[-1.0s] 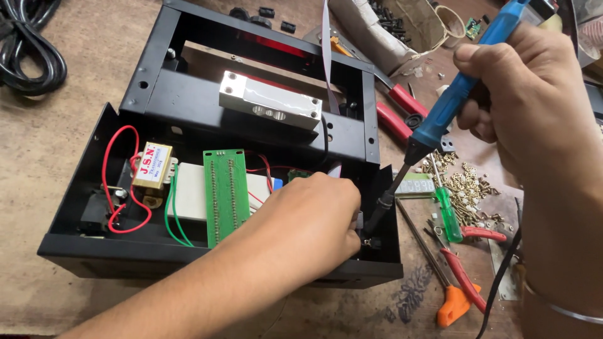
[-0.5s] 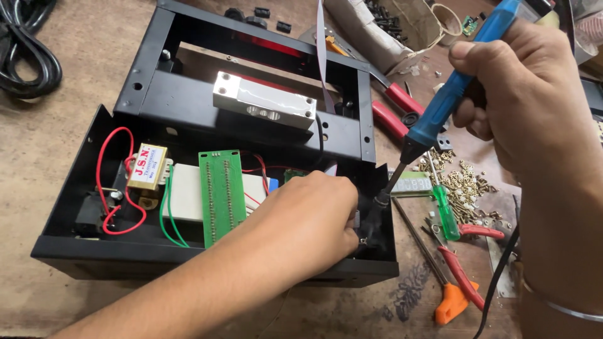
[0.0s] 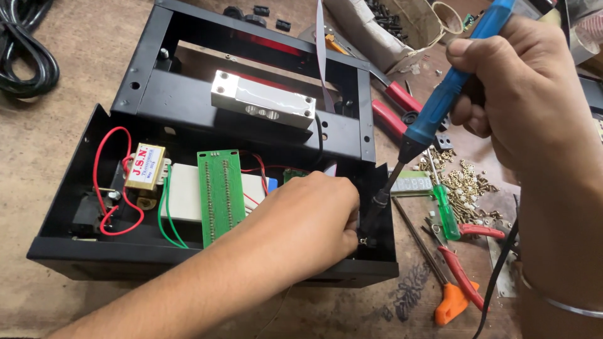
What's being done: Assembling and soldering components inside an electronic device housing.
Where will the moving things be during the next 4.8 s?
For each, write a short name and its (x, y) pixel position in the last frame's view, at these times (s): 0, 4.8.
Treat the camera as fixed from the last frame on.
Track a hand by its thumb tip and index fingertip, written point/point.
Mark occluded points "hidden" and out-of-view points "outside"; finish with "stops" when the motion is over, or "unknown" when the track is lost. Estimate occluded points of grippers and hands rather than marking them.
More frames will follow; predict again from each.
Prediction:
twisted red and black wire: (259, 169) (217, 167)
left hand: (341, 236)/(336, 235) (142, 124)/(153, 127)

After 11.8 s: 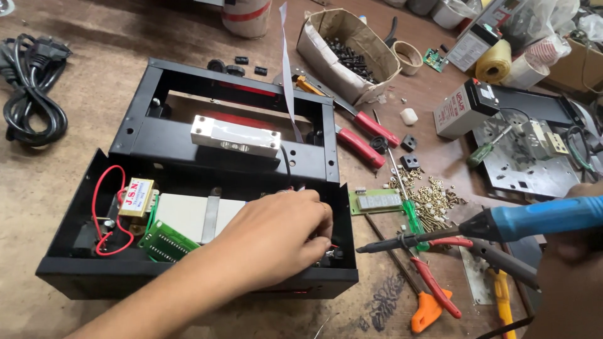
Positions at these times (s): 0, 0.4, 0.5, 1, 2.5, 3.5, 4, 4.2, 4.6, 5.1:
blue soldering iron: hidden (455, 237) (452, 238) (441, 241) hidden (599, 315) (578, 314) stops

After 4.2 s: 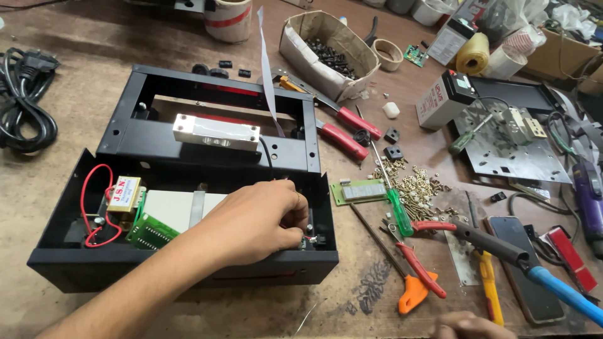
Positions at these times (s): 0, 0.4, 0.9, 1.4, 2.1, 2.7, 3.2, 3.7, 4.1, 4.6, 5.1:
green seven-segment display board: (154, 234) (154, 234) (154, 234) (154, 234) (154, 234) (170, 246) (199, 222) (265, 230) (251, 244) (255, 239) (262, 225)
grey ribbon cable with black connector: hidden hidden hidden hidden hidden (248, 232) (248, 232) (272, 223) (292, 216) (294, 221) (296, 218)
left hand: (297, 237)/(297, 225) (297, 240)/(296, 231) (295, 240)/(295, 231) (295, 241)/(296, 232) (296, 243)/(293, 235) (184, 241)/(188, 226) (206, 176)/(210, 167) (241, 175)/(257, 219) (266, 233)/(285, 256) (262, 220)/(291, 221) (265, 207)/(285, 192)

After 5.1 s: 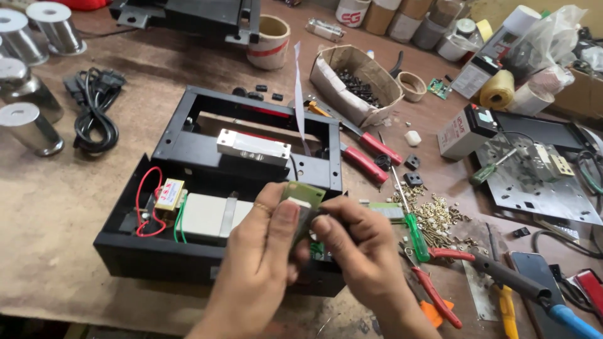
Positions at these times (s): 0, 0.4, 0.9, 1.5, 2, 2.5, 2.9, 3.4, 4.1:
green seven-segment display board: (295, 218) (303, 210) (299, 221) (287, 223) (274, 263) (272, 255) (274, 256) (283, 247) (274, 271)
grey ribbon cable with black connector: (318, 224) (325, 211) (318, 227) (306, 222) (304, 224) (306, 255) (313, 249) (316, 250) (312, 247)
left hand: (297, 206)/(312, 197) (309, 203)/(317, 200) (280, 213)/(296, 198) (289, 222)/(297, 209) (264, 238)/(277, 219) (320, 278)/(292, 230) (319, 274)/(295, 231) (338, 268)/(298, 233) (299, 287)/(290, 250)
right hand: (314, 228)/(306, 228) (323, 216)/(317, 216) (314, 228)/(305, 225) (309, 234)/(305, 235) (326, 239)/(311, 215) (318, 260)/(320, 244) (322, 255)/(324, 242) (326, 250)/(331, 240) (319, 253)/(322, 244)

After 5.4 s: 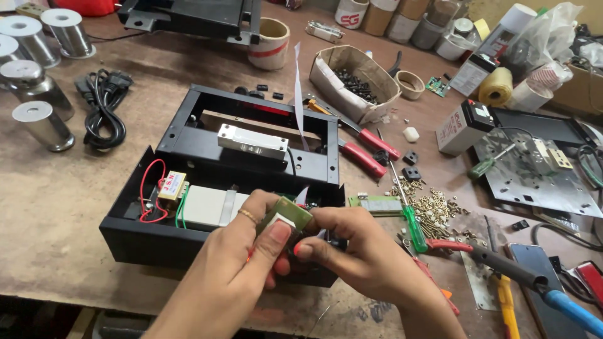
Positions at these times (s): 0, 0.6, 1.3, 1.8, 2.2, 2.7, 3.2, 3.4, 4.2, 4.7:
green seven-segment display board: (281, 231) (291, 200) (83, 107) (74, 165) stops
green seven-segment display board: (377, 205) (377, 205) (377, 205) (377, 205) (388, 210) (259, 94) (257, 235) (257, 235) (256, 243) (250, 245)
grey ribbon cable with black connector: (322, 236) (314, 211) (304, 219) (304, 218) (305, 217) (306, 216) (298, 236) (298, 238) (305, 243) (299, 232)
left hand: (282, 216)/(291, 211) (292, 183)/(300, 179) (96, 113)/(88, 93) (383, 199)/(386, 178) (356, 217)/(362, 192) (273, 77)/(286, 55) (302, 264)/(284, 215) (305, 258)/(284, 218) (306, 257)/(280, 230) (280, 245)/(286, 223)
right hand: (299, 245)/(292, 242) (315, 211)/(310, 215) (313, 214)/(307, 217) (302, 247)/(303, 237) (306, 240)/(306, 226) (321, 219)/(314, 204) (308, 241)/(311, 225) (311, 243)/(315, 229) (313, 243)/(318, 235) (325, 211)/(314, 211)

